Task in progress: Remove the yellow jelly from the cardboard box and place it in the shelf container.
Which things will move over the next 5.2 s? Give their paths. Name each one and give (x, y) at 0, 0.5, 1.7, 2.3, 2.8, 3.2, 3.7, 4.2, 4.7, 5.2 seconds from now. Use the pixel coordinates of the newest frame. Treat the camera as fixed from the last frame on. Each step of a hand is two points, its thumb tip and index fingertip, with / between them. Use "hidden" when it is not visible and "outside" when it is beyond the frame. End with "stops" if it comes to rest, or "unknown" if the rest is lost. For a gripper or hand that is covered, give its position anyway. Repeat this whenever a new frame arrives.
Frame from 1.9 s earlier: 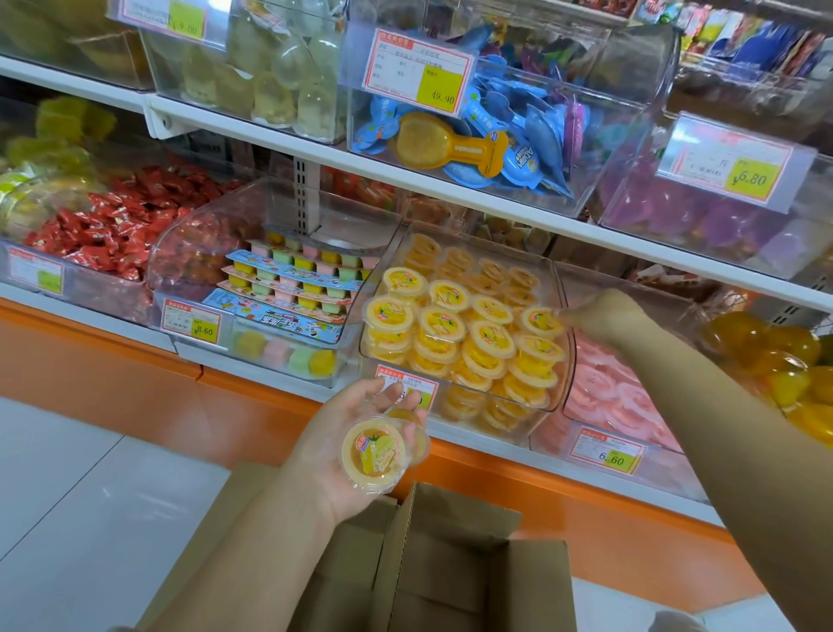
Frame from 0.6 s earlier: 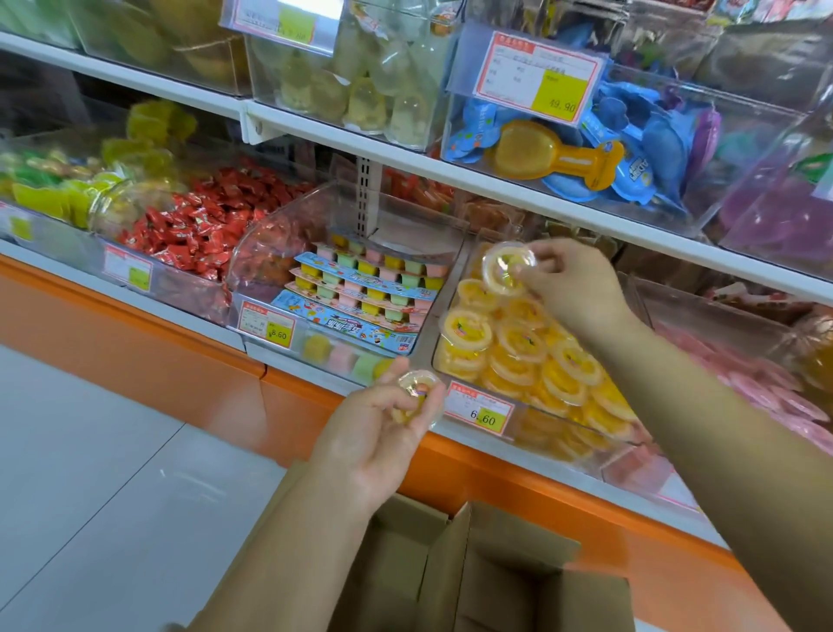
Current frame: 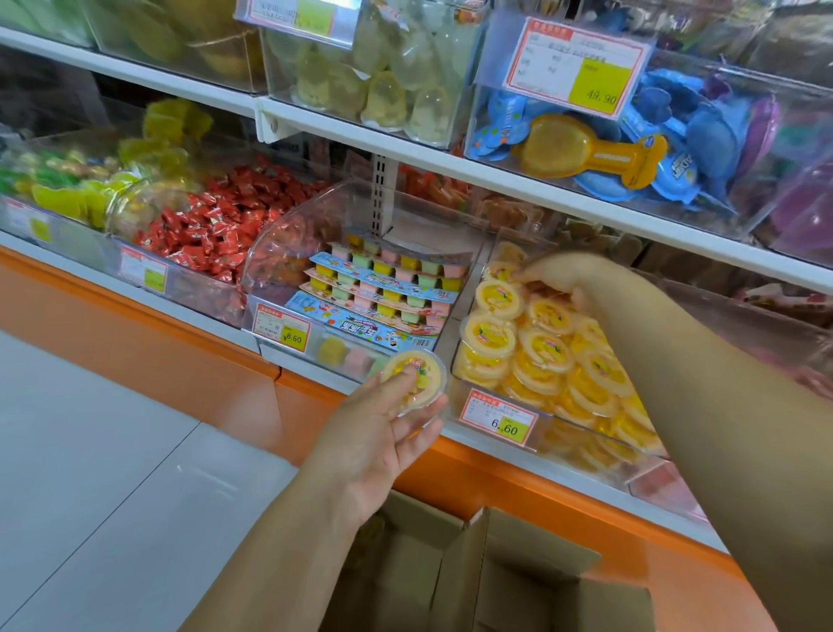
yellow jelly cup: (413, 379) (434, 361) (588, 292) hidden hidden hidden hidden hidden hidden hidden
yellow jelly cup: hidden hidden hidden hidden hidden hidden outside outside (391, 627) (477, 602)
yellow jelly cup: hidden hidden hidden hidden hidden hidden hidden outside (355, 615) (441, 546)
yellow jelly cup: hidden hidden hidden hidden hidden hidden hidden hidden outside (403, 579)
left hand: (418, 371)/(422, 364) (431, 356)/(437, 341) (421, 373)/(428, 369) (361, 575)/(353, 583) outside (343, 622)/outside (346, 624)/outside (342, 623)/outside (363, 550)/(371, 592) (454, 526)/(420, 520)
right hand: (508, 279)/(508, 286) (486, 283)/(483, 295) (570, 280)/(583, 299) (417, 546)/(411, 537) outside outside outside outside (404, 577)/(375, 597) (459, 530)/(433, 545)

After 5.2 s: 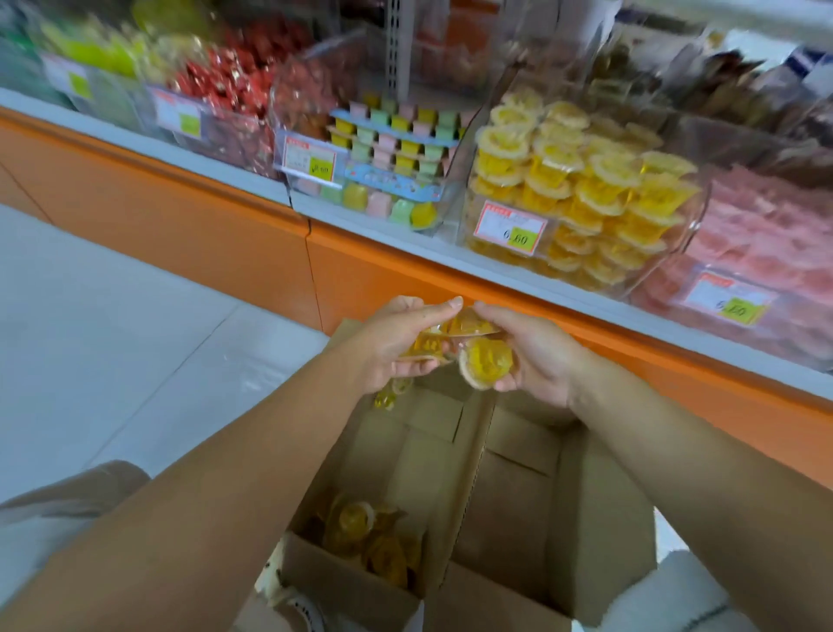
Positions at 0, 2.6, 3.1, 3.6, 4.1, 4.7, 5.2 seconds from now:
yellow jelly cup: (485, 361) (664, 121) (658, 133) (646, 135) hidden hidden hidden
yellow jelly cup: (456, 324) (455, 221) (467, 222) (471, 225) (478, 221) (527, 96) hidden
yellow jelly cup: (424, 349) (465, 247) (477, 250) (479, 253) (483, 246) (468, 187) (420, 179)
left hand: (466, 300)/(439, 313) (486, 162)/(497, 200) (486, 165)/(514, 200) (488, 184)/(516, 203) (487, 179)/(514, 183) (492, 136)/(469, 102) (419, 146)/(436, 156)
right hand: (471, 305)/(449, 325) (655, 105)/(656, 104) (659, 113)/(660, 120) (662, 137)/(650, 139) (648, 101)/(630, 95) (547, 62)/(546, 76) unknown

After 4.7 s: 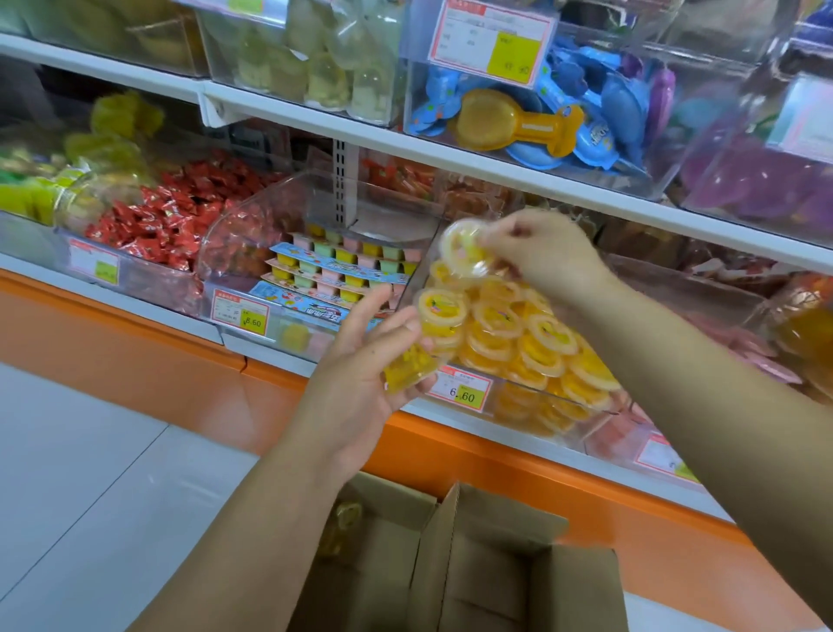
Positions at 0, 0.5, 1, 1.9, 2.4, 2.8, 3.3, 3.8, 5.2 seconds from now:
yellow jelly cup: (409, 367) (360, 340) (373, 345) (522, 246) (515, 249) hidden hidden hidden hidden
left hand: (429, 330)/(406, 283) (355, 321)/(376, 318) (374, 335)/(390, 324) (369, 327)/(380, 313) (372, 340)/(383, 336) (324, 554)/(318, 550) (309, 628)/outside outside outside

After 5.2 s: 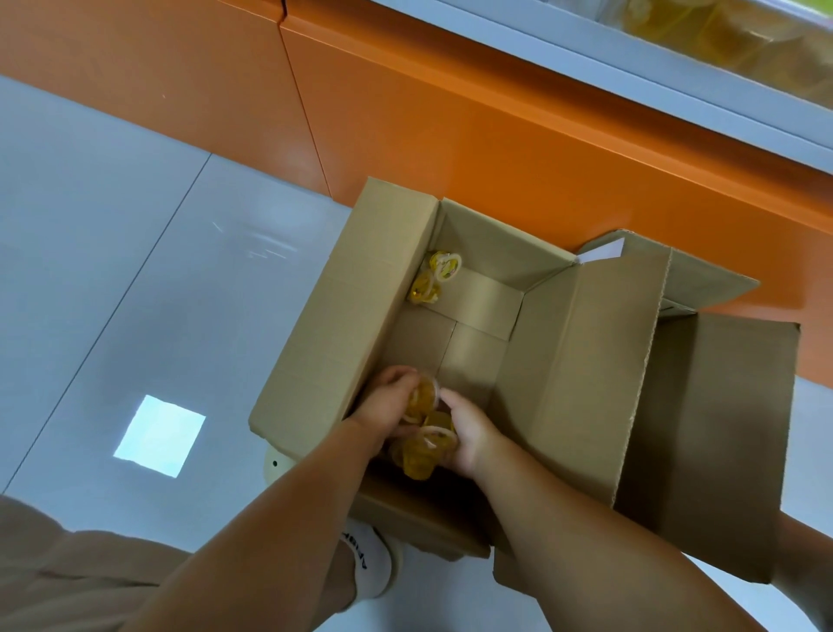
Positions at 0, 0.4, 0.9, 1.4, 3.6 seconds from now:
bunch of yellow jelly cups: (424, 447) (439, 426) (494, 382) (699, 357) hidden
yellow jelly cup: (420, 395) (426, 377) (472, 328) (593, 238) hidden
yellow jelly cup: hidden (414, 398) (440, 359) (555, 294) hidden
yellow jelly cup: hidden hidden hidden (538, 321) outside
left hand: (415, 371)/(418, 370) (427, 356)/(432, 364) (461, 324)/(470, 324) (617, 220)/(620, 235) unknown
right hand: (428, 385)/(409, 402) (432, 378)/(422, 385) (488, 321)/(496, 312) (736, 226)/(675, 221) unknown

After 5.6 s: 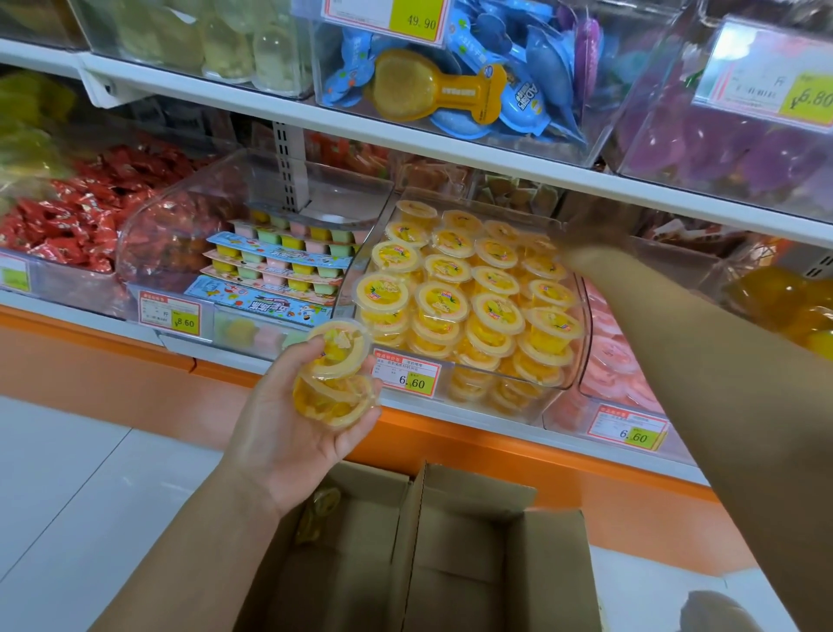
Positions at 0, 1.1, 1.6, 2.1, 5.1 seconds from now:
yellow jelly cup: (336, 349) hidden hidden (415, 200) hidden
yellow jelly cup: (333, 387) (318, 344) (312, 346) (312, 344) hidden
yellow jelly cup: (336, 407) (310, 357) (305, 358) (305, 358) (296, 356)
left hand: (333, 339)/(366, 336) (286, 286)/(325, 283) (278, 289)/(320, 288) (273, 283)/(323, 299) (276, 306)/(313, 307)

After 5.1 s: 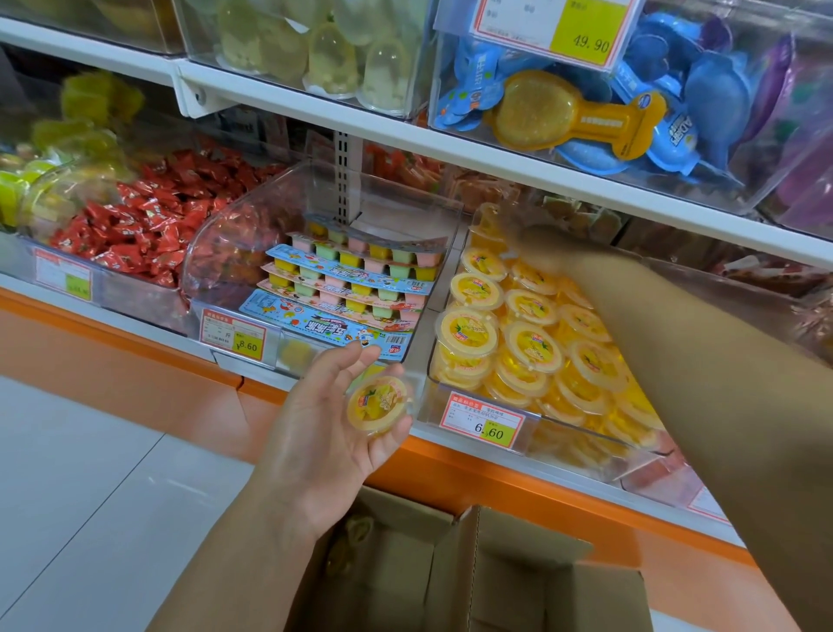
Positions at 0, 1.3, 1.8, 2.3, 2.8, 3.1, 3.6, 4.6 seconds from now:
yellow jelly cup: (377, 403) (518, 251) (554, 253) (580, 254) hidden hidden hidden hidden
pair of yellow jelly cups: (349, 545) (349, 545) (349, 545) (349, 545) (349, 545) (349, 545) (342, 539) (330, 626)
left hand: (366, 348)/(391, 343) (398, 347)/(384, 297) (379, 352)/(378, 309) (376, 360)/(380, 327) (312, 627)/(316, 613) outside (322, 562)/(338, 565) (338, 595)/(351, 602)

